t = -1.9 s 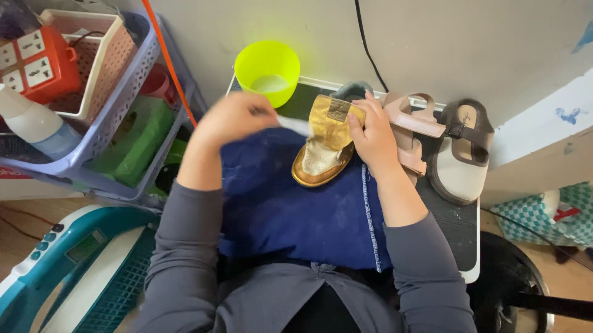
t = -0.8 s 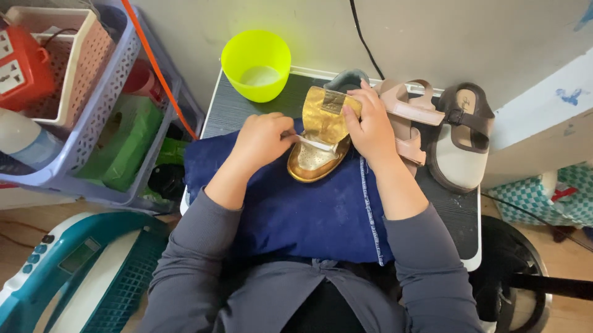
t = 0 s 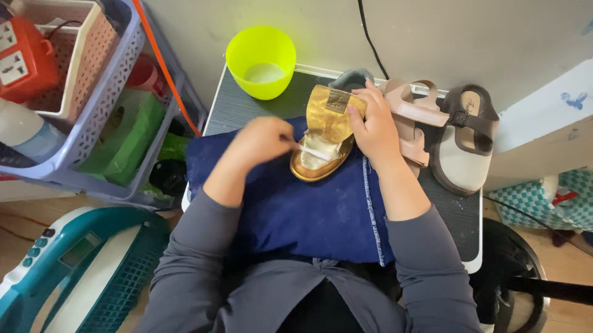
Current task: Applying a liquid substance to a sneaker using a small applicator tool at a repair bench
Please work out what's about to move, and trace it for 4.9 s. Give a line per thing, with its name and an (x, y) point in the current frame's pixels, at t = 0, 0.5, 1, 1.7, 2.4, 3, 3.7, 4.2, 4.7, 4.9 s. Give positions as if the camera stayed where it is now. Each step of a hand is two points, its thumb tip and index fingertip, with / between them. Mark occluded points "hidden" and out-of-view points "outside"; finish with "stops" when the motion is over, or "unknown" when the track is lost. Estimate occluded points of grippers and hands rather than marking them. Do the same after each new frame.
white toothbrush: (303, 149) (300, 145) (284, 145) (279, 146) (281, 134) (291, 138) (282, 136) (292, 140) (280, 137) (298, 142)
left hand: (296, 145)/(291, 144) (294, 142)/(287, 138) (279, 141)/(273, 137) (273, 141)/(269, 137) (274, 133)/(267, 129) (285, 140)/(274, 136) (275, 138)/(264, 138) (286, 146)/(279, 147) (273, 137)/(270, 134) (293, 141)/(290, 137)

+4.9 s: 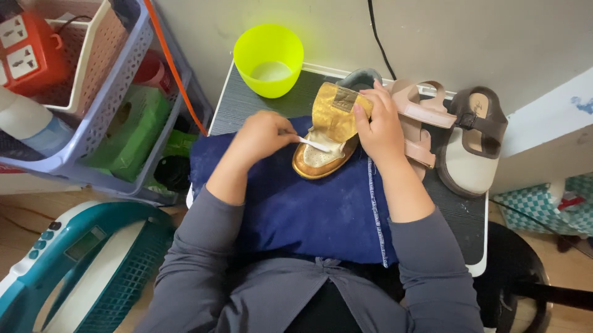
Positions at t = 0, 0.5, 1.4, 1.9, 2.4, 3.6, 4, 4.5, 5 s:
white toothbrush: (304, 141) (283, 132) (296, 130) (314, 139) (309, 137) (317, 140) (314, 138) (318, 149) (309, 148)
left hand: (298, 139)/(296, 136) (278, 132)/(273, 129) (289, 130)/(280, 127) (309, 141)/(300, 136) (302, 136)/(292, 132) (312, 139)/(296, 132) (311, 138)/(293, 132) (317, 149)/(298, 140) (308, 147)/(289, 136)

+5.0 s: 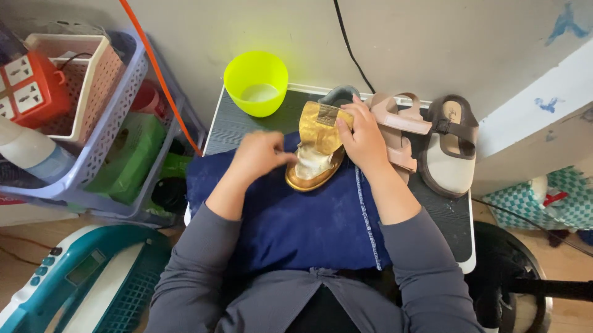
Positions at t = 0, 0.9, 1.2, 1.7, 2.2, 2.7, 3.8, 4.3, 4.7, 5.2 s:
white toothbrush: (298, 161) (285, 150) (287, 152) (289, 164) (296, 161) (289, 155) (354, 128) (366, 117) (364, 115) (351, 124)
left hand: (297, 160)/(279, 151) (280, 151)/(263, 146) (282, 152)/(267, 146) (286, 163)/(273, 154) (292, 160)/(288, 158) (288, 154)/(284, 151) (319, 148)/(325, 125) unknown
right hand: (338, 121)/(343, 114) (339, 119)/(342, 115) (338, 120)/(342, 115) (346, 118)/(347, 117) (341, 120)/(347, 106) (309, 140)/(323, 105) (350, 127)/(325, 122) (369, 111)/(346, 107) (365, 110)/(341, 107) (340, 124)/(326, 105)

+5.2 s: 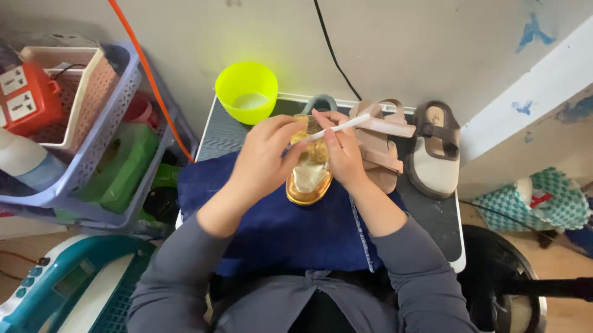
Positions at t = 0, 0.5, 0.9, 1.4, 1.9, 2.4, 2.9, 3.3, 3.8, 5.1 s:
white toothbrush: (337, 128) (280, 121) (274, 118) (271, 109) (280, 118) (291, 152) (296, 156) (305, 161) (295, 145) (301, 157)
left hand: (307, 143)/(305, 123) (267, 128)/(270, 126) (273, 124)/(271, 144) (272, 118)/(282, 128) (278, 123)/(285, 133) (286, 150)/(286, 151) (297, 156)/(288, 151) (307, 162)/(297, 157) (296, 145)/(287, 143) (299, 155)/(287, 152)
right hand: (327, 128)/(314, 111) (304, 147)/(304, 122) (317, 136)/(327, 110) (322, 124)/(331, 102) (280, 158)/(289, 118) (314, 141)/(332, 116) (329, 135)/(339, 115) (323, 140)/(331, 120) (320, 144)/(326, 123) (322, 135)/(327, 126)

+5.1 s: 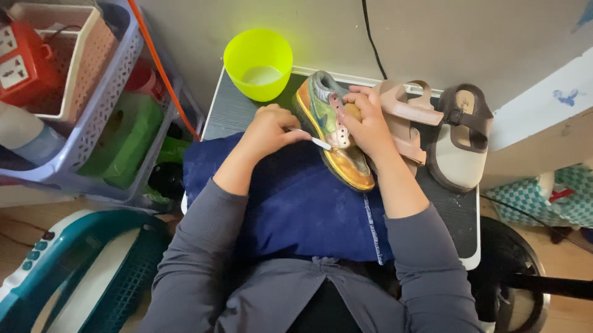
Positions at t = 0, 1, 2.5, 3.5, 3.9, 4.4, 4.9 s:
gold multicolored sneaker: (333, 132) (332, 132) (344, 126) (431, 111) (320, 152) (315, 163) (316, 160)
white toothbrush: (313, 140) (252, 62) (264, 156) (274, 89) (234, 98) (241, 66) (261, 73)
navy blue cloth: (291, 195) (291, 195) (289, 193) (296, 171) (293, 174) stops
left hand: (311, 138)/(299, 132) (244, 67)/(236, 65) (272, 176)/(258, 162) (277, 112)/(262, 108) (233, 116)/(238, 127) (229, 77)/(225, 72) (242, 66)/(244, 61)
right hand: (338, 115)/(344, 106) (333, 115)/(338, 103) (361, 94)/(363, 106) (478, 84)/(475, 90) (313, 120)/(322, 128) (289, 140)/(296, 131) (394, 128)/(395, 113)

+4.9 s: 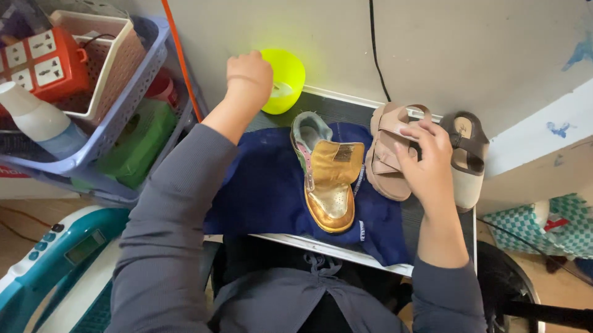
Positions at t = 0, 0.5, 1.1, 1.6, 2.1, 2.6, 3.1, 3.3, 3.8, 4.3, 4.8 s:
gold multicolored sneaker: (323, 173) (323, 173) (328, 174) (314, 172) (253, 181) (151, 209) (157, 210) (166, 213) (168, 210) (173, 214) (178, 215)
white toothbrush: (276, 89) (274, 94) (263, 88) stops
navy blue cloth: (295, 187) (295, 187) (295, 187) (295, 187) (295, 187) (295, 187) (295, 187) (295, 187) (295, 187) (295, 187) (312, 187)
pink strap sandal: (396, 151) (401, 150) (411, 151) (473, 123) (456, 134) (420, 121) (413, 127) (415, 124) (517, 143) (471, 115) (465, 113)
left hand: (260, 82)/(261, 77) (257, 83)/(254, 83) (335, 176)/(319, 149) (311, 144)/(307, 146) (226, 137)/(229, 133) (63, 181)/(81, 203) (76, 177)/(80, 167) (89, 179)/(93, 163) (99, 175)/(101, 164) (106, 177)/(119, 178) (107, 179)/(113, 168)
right hand: (400, 147)/(401, 133) (409, 148)/(411, 134) (392, 178)/(416, 146) (486, 154)/(487, 134) (436, 177)/(456, 142) (379, 162)/(390, 153) (386, 166)/(384, 164) (402, 159)/(395, 145) (491, 143)/(524, 157) (424, 99)/(458, 100) (390, 168)/(402, 165)

